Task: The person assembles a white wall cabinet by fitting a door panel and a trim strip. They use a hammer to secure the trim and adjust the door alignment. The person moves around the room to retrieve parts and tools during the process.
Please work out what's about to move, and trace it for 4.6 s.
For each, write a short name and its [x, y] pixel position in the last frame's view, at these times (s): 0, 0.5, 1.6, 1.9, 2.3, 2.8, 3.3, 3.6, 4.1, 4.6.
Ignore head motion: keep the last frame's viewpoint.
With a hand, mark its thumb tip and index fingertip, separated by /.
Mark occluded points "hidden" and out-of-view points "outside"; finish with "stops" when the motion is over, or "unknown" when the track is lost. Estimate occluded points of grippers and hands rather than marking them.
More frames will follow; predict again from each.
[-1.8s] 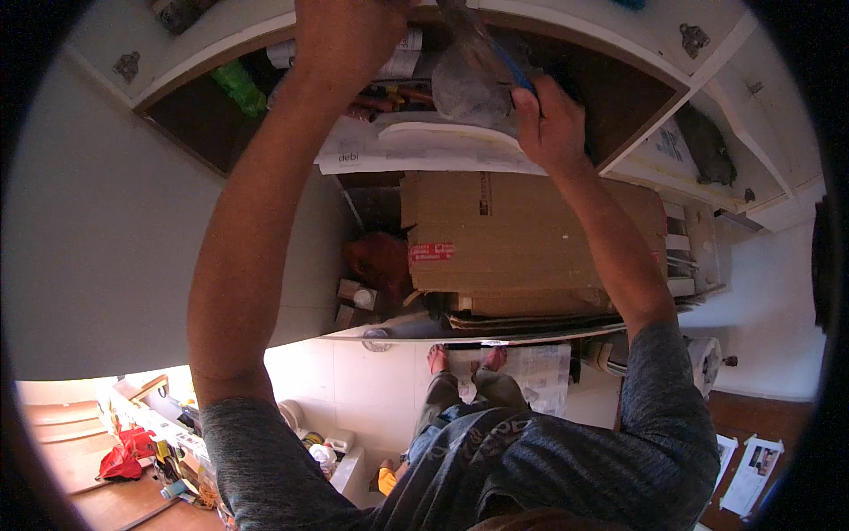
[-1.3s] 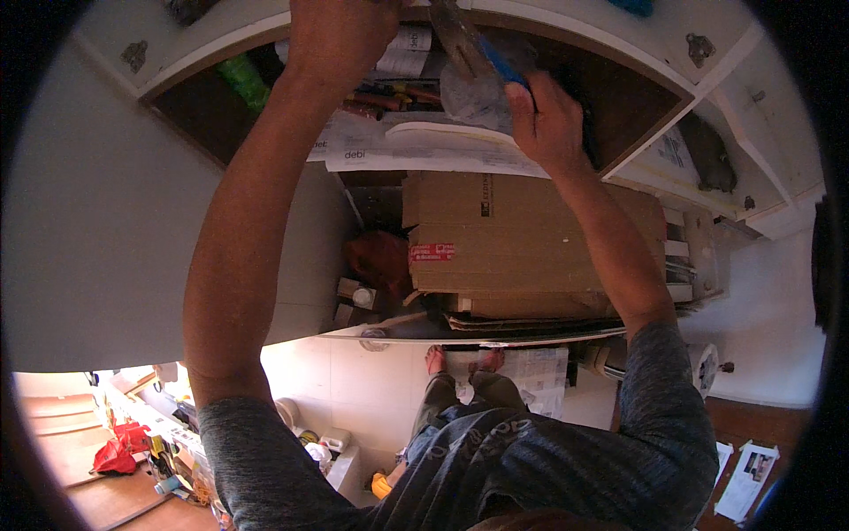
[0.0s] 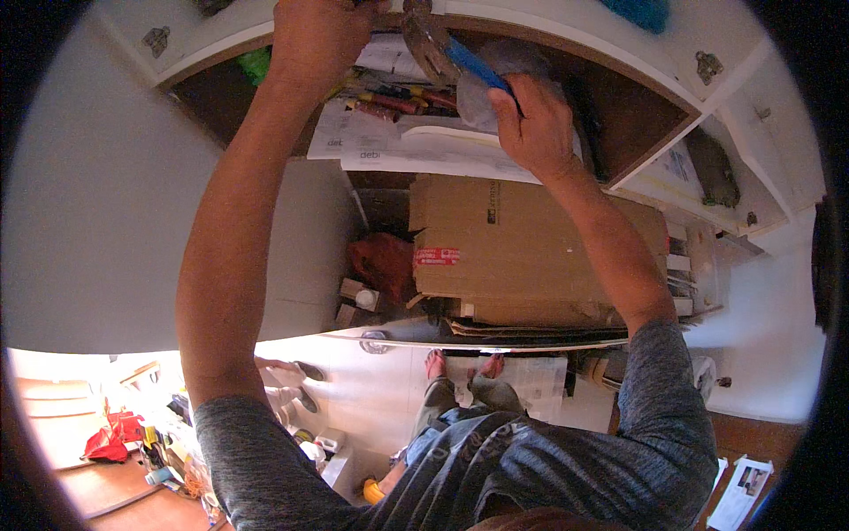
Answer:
claw hammer with blue handle: [471, 64] [453, 62] [425, 57] [411, 52] [403, 48] [394, 49] [383, 54] [380, 50] [368, 54] [358, 49]
left hand: [371, 3]/outside [350, 3]/outside [326, 10]/[327, 2] [316, 11]/[321, 4] [302, 11]/[308, 4] [296, 14]/[296, 8] [290, 17]/[292, 6] [291, 17]/[293, 8] [273, 22]/[279, 10] [269, 21]/[275, 13]
right hand: [490, 92]/[503, 89] [478, 87]/[489, 84] [446, 86]/[466, 83] [434, 80]/[454, 78] [428, 81]/[446, 76] [423, 77]/[438, 71] [414, 77]/[429, 70] [412, 75]/[427, 68] [400, 76]/[413, 67] [387, 73]/[405, 66]

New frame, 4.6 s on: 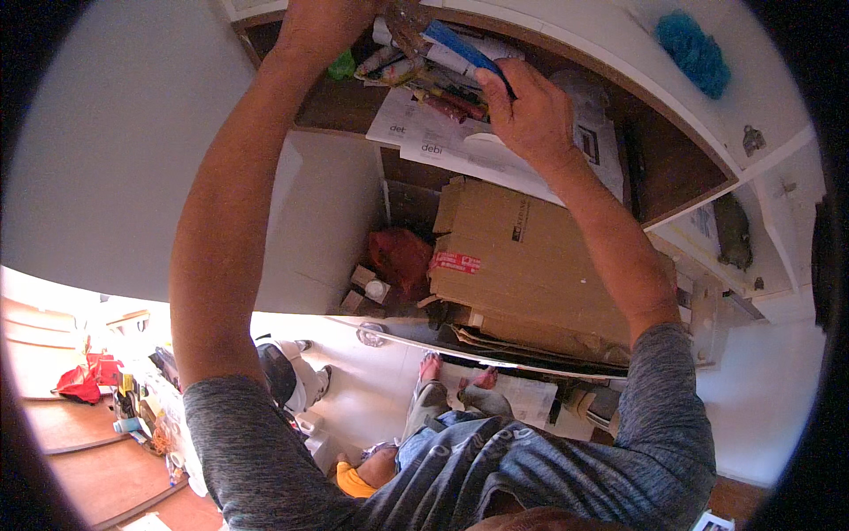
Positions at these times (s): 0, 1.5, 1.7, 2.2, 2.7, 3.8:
claw hammer with blue handle: [456, 45] outside outside outside outside outside
right hand: [481, 76]/[496, 74] [550, 3]/outside [550, 5]/outside outside outside outside

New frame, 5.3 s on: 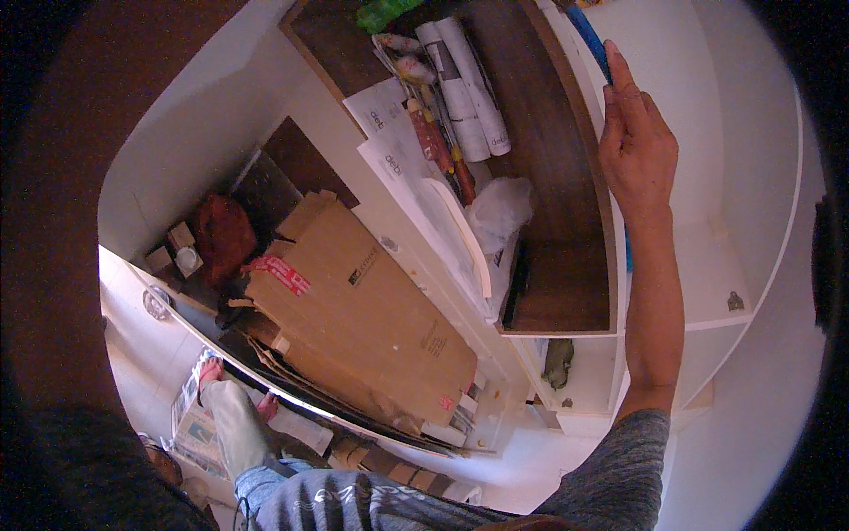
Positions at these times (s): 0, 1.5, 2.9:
claw hammer with blue handle: [593, 44] [587, 20] outside
right hand: [614, 95]/[608, 46] [606, 73]/[600, 24] [598, 49]/outside

